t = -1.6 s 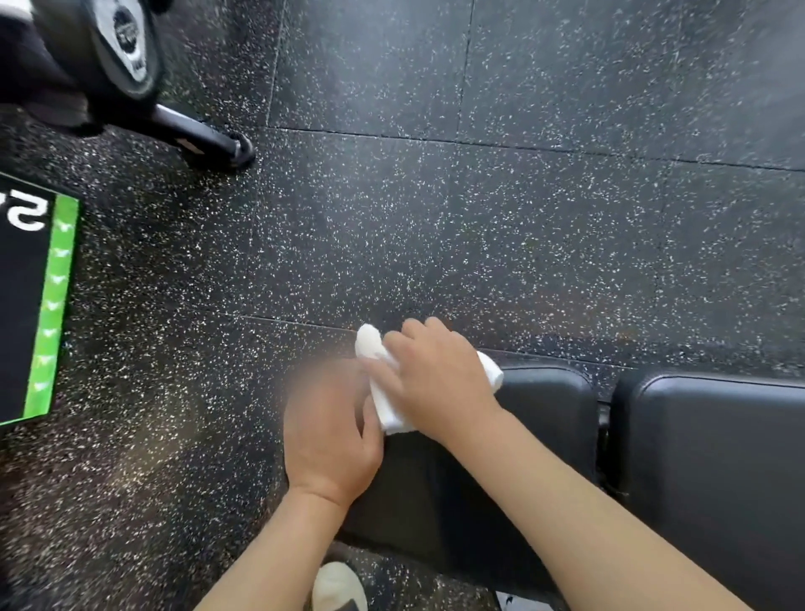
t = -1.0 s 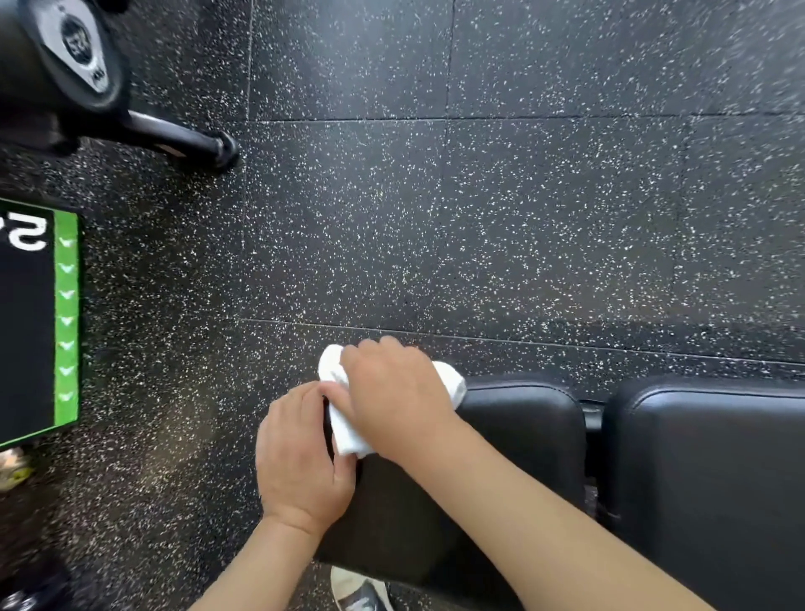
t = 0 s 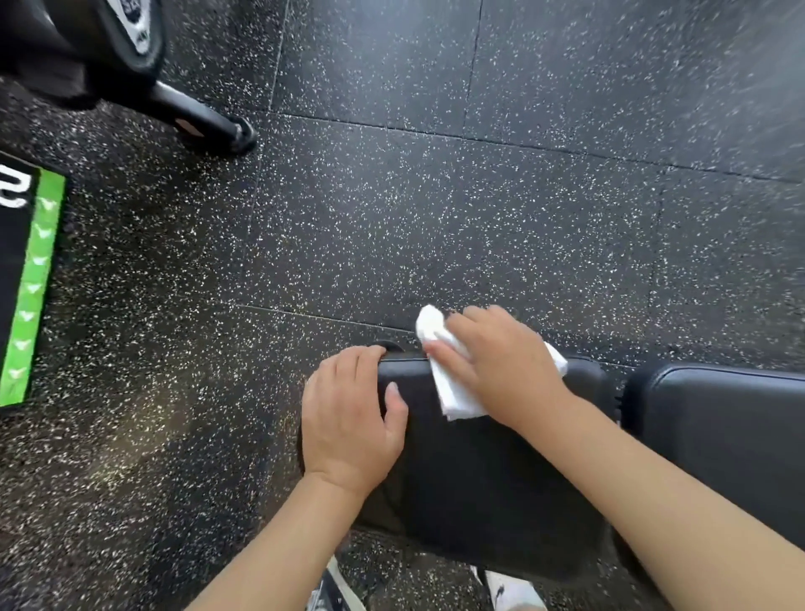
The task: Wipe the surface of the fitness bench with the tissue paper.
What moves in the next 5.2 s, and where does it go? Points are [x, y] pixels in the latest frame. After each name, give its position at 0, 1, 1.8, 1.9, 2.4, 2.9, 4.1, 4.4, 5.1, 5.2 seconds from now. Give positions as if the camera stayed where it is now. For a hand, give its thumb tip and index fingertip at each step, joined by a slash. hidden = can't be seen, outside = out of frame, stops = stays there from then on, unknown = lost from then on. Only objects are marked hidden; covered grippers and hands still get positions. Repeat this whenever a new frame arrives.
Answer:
white tissue paper: [455, 365] [294, 470] [501, 441] [518, 400] [570, 383] [572, 355] [593, 527] [590, 546] [459, 562] [477, 569]
left hand: [388, 387]/[376, 357] [326, 553]/[329, 506] [378, 410]/[365, 366] [409, 388]/[399, 352] [497, 357]/[482, 365] [495, 354]/[481, 356] [544, 439]/[595, 412] [540, 432]/[593, 406] [545, 438]/[596, 415] [544, 438]/[595, 414]
right hand: [432, 344]/[464, 357] [264, 475]/[297, 450] [489, 430]/[505, 415] [511, 384]/[530, 377] [580, 373]/[583, 381] [580, 342]/[587, 352] [605, 515]/[640, 529] [608, 545]/[604, 552] [467, 564]/[470, 572] [490, 571]/[491, 582]

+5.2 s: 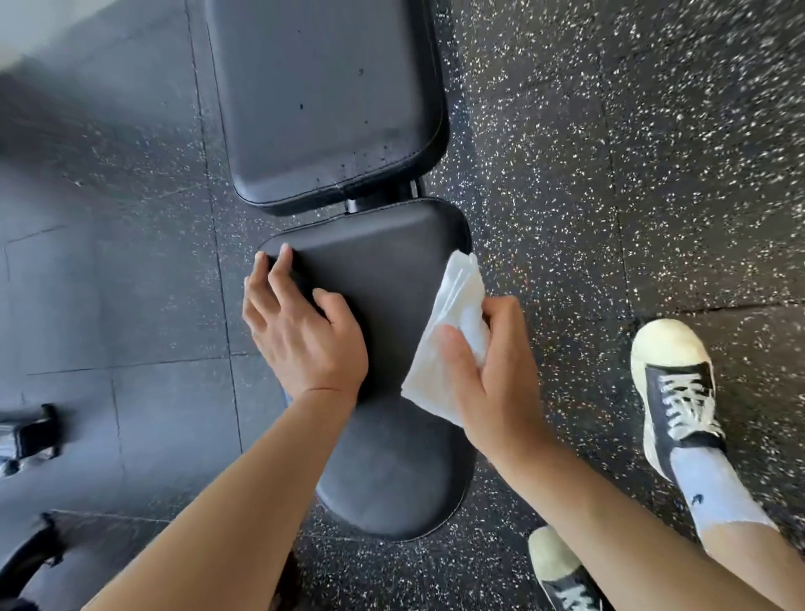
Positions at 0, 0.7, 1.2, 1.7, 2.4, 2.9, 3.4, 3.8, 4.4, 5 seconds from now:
white tissue paper: [449, 338] [457, 401] [419, 203] [399, 265] [441, 198] [273, 188] [383, 150] [240, 194] [277, 137] [344, 50]
left hand: [315, 296]/[286, 252] [315, 298]/[284, 253] [316, 296]/[283, 254] [316, 300]/[282, 257] [321, 295]/[287, 260] [265, 254]/[261, 254] [266, 251]/[261, 257] [266, 252]/[261, 255] [270, 254]/[262, 256] [278, 251]/[249, 209]
right hand: [446, 324]/[464, 317] [457, 394]/[474, 378] [425, 191]/[444, 190] [393, 259]/[419, 248] [427, 203]/[432, 189] [258, 181]/[256, 160] [375, 130]/[366, 124] [227, 194]/[220, 176] [261, 129]/[280, 114] [326, 39]/[361, 21]

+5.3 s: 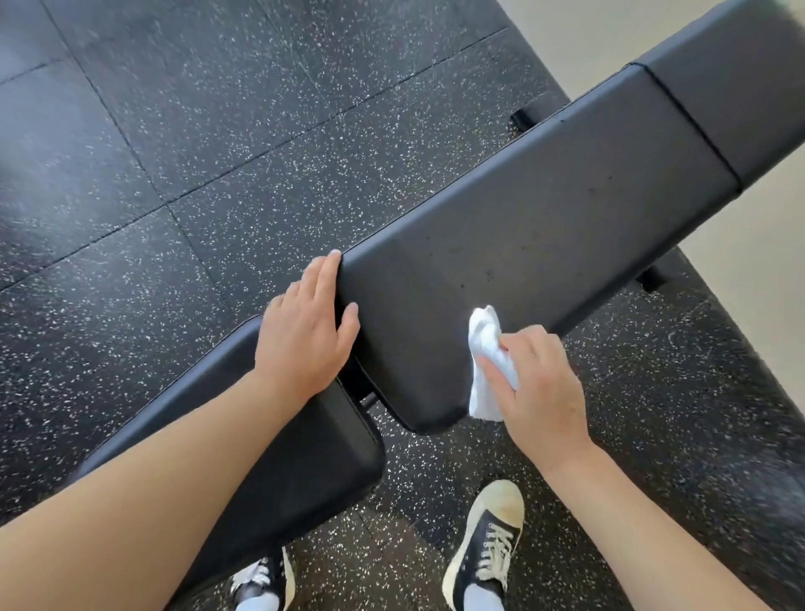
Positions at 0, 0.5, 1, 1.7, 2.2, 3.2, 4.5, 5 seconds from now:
white tissue paper: [491, 362] [391, 254] [466, 276] [486, 231] [452, 316] [461, 232] [508, 351] [462, 384]
left hand: [350, 301]/[332, 254] [353, 307]/[332, 256] [352, 308]/[330, 257] [351, 307]/[329, 258] [349, 308]/[327, 257] [350, 307]/[328, 256] [351, 312]/[357, 269] [414, 253]/[407, 215]
right hand: [486, 354]/[503, 354] [388, 231]/[406, 224] [466, 251]/[479, 266] [487, 207]/[502, 225] [440, 295]/[458, 297] [461, 212]/[476, 225] [509, 335]/[523, 337] [459, 368]/[470, 362]

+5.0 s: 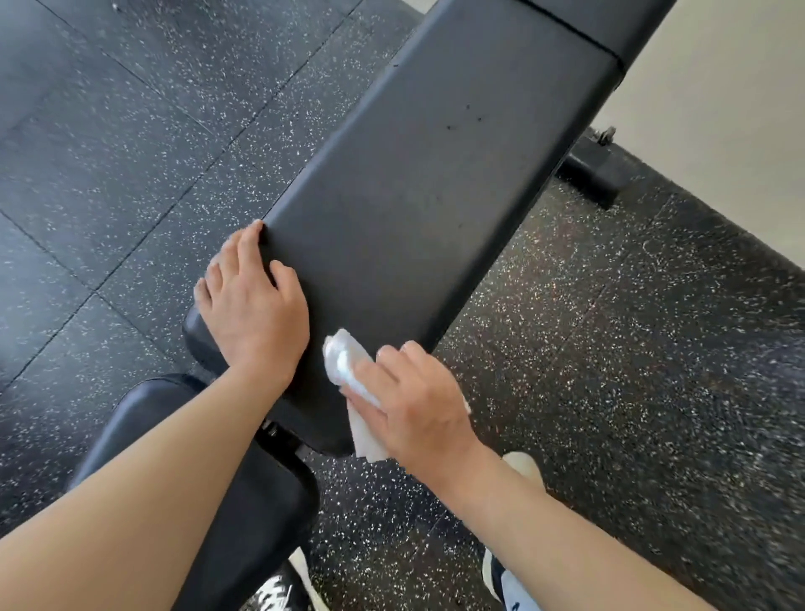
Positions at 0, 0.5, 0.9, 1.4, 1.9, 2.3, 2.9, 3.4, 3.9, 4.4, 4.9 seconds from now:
white tissue paper: [360, 391] [481, 242] [356, 404] [403, 270] [462, 172] [356, 280] [243, 205] [402, 53] [335, 221] [323, 210] [445, 218]
left hand: [273, 266]/[254, 227] [279, 267]/[258, 228] [280, 267]/[260, 229] [277, 268]/[256, 229] [278, 268]/[254, 229] [276, 268]/[250, 231] [278, 269]/[243, 240] stops
right hand: [349, 375]/[365, 362] [481, 228]/[496, 233] [362, 394]/[371, 388] [397, 254]/[409, 237] [459, 149]/[472, 160] [339, 266]/[364, 263] [243, 208]/[254, 200] [390, 33]/[417, 42] [319, 205]/[328, 197] [318, 194]/[323, 181] [435, 205]/[451, 211]

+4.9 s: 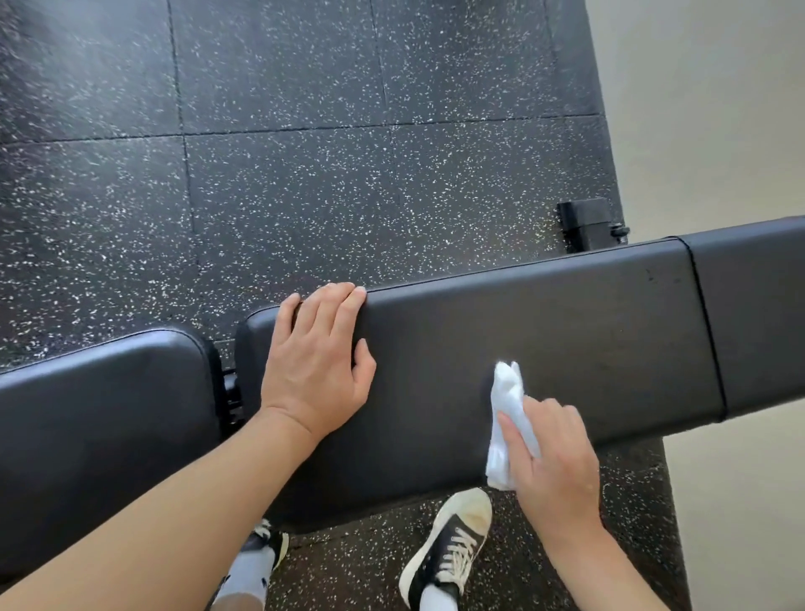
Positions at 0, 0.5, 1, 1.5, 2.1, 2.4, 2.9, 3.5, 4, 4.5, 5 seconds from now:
white tissue paper: [509, 423] [395, 263] [467, 448] [532, 351] [592, 435] [565, 320] [602, 432] [576, 339] [555, 246] [596, 390] [567, 254]
left hand: [356, 340]/[351, 290] [358, 342]/[353, 292] [391, 352]/[413, 301] [488, 306]/[482, 264] stops
right hand: [512, 412]/[518, 419] [394, 247]/[413, 254] [465, 431]/[476, 424] [538, 338]/[549, 335] [604, 418]/[604, 426] [570, 321]/[575, 328] [612, 410]/[613, 417] [587, 315]/[596, 325] [564, 226]/[565, 236] [604, 361]/[604, 383] [572, 234]/[578, 246]

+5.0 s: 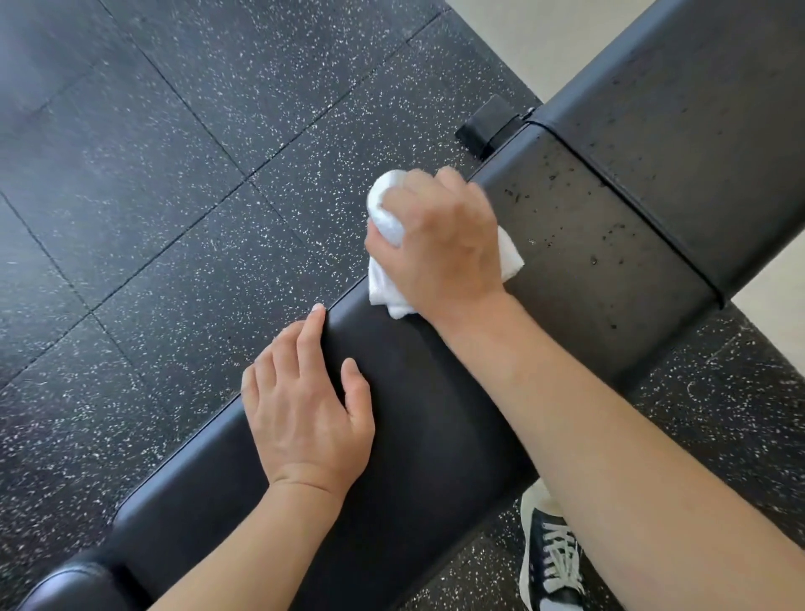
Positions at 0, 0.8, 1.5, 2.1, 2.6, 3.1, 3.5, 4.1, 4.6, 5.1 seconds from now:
white tissue paper: [392, 242] [404, 320] [397, 336] [380, 327] [166, 502] [475, 334] [519, 408] [593, 401] [526, 250] [644, 319]
left hand: [343, 362]/[310, 313] [344, 362]/[315, 312] [171, 532]/[157, 471] [136, 546]/[129, 486] [136, 547]/[131, 489] [267, 433]/[253, 378] [411, 308]/[391, 262] [416, 260]/[399, 244] stops
right hand: [381, 217]/[398, 224] [402, 292]/[420, 295] [386, 319]/[405, 283] [379, 309]/[390, 294] [151, 482]/[163, 456] [477, 309]/[484, 271] [509, 383]/[528, 361] [578, 375]/[600, 380] [526, 220]/[543, 216] [621, 297]/[653, 307]

